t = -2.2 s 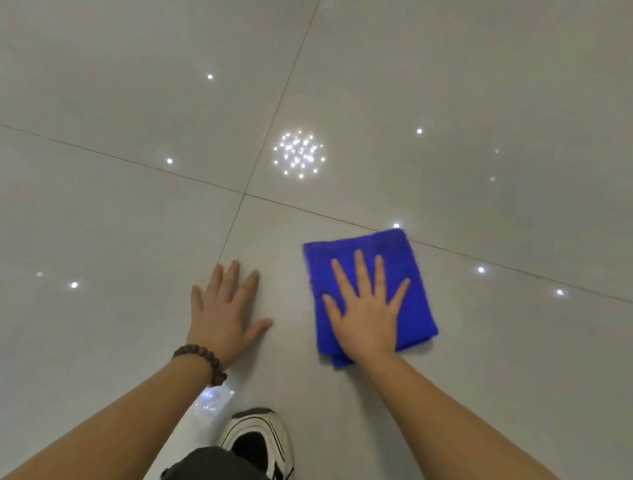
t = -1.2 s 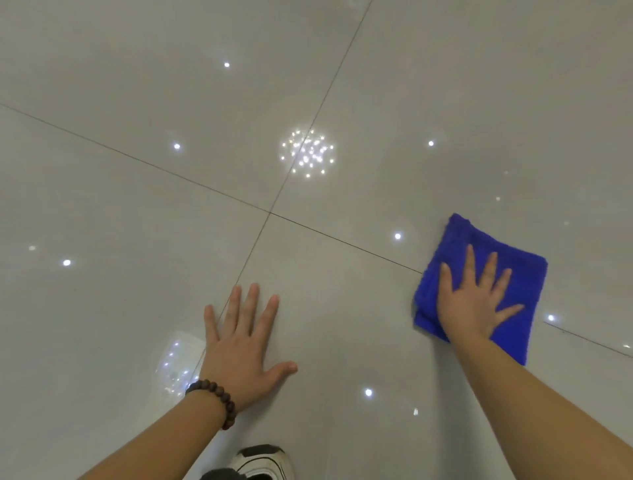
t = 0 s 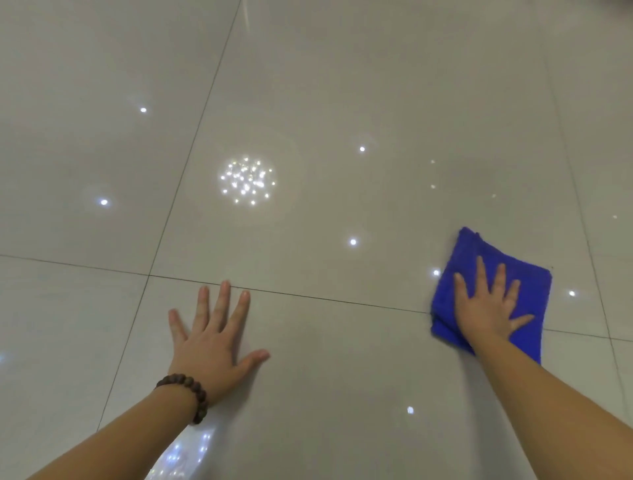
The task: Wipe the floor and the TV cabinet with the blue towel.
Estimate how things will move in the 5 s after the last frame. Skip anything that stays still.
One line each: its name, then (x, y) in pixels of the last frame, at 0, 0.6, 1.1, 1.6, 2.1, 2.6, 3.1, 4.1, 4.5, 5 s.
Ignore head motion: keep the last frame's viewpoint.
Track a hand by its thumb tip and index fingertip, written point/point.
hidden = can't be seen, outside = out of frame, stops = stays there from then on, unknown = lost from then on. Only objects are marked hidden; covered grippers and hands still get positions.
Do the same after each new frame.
dark blue towel: (492, 296) (430, 314) (453, 349) (519, 370) (536, 318) (459, 254) (349, 202) (294, 143) (176, 203) (93, 199)
left hand: (267, 345)/(244, 291) (266, 320)/(240, 263) (294, 327)/(275, 254) (288, 299)/(270, 242) (213, 267)/(205, 201) (258, 257)/(242, 213) (256, 243)/(230, 189) (102, 275)/(4, 256) (57, 300)/outside (58, 263)/outside
right hand: (456, 276)/(481, 261) (391, 294)/(419, 273) (416, 332)/(442, 309) (479, 350)/(509, 328) (495, 299)/(515, 279) (424, 258)/(434, 231) (321, 215)/(324, 183) (251, 144)/(276, 125) (145, 226)/(144, 195) (68, 220)/(63, 207)

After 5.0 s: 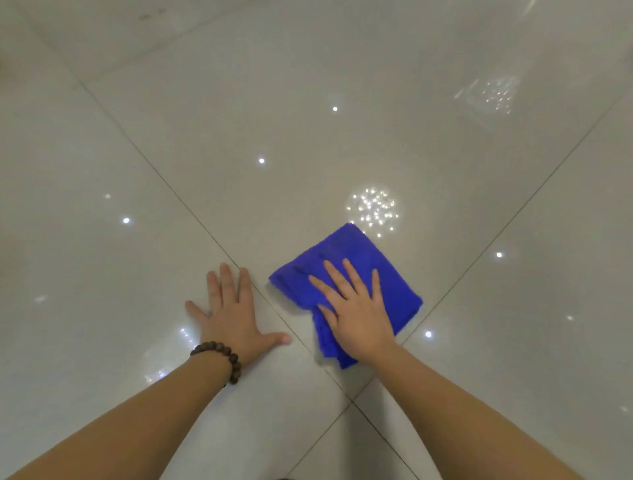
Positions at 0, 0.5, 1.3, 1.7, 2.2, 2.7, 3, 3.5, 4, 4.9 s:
dark blue towel: (348, 292) (356, 261) (372, 256) (412, 319) (492, 295) (582, 267) outside outside outside outside
left hand: (294, 333)/(241, 266) (292, 332)/(238, 268) (292, 331)/(238, 267) (295, 332)/(244, 263) (431, 270)/(402, 196) (484, 328)/(465, 244) (486, 328)/(459, 247) (492, 333)/(468, 250) outside/(525, 388) outside/(581, 431)
right hand: (323, 302)/(319, 277) (333, 270)/(324, 247) (353, 266)/(345, 243) (387, 336)/(383, 305) (461, 295)/(457, 264) (543, 249)/(566, 232) outside outside outside outside

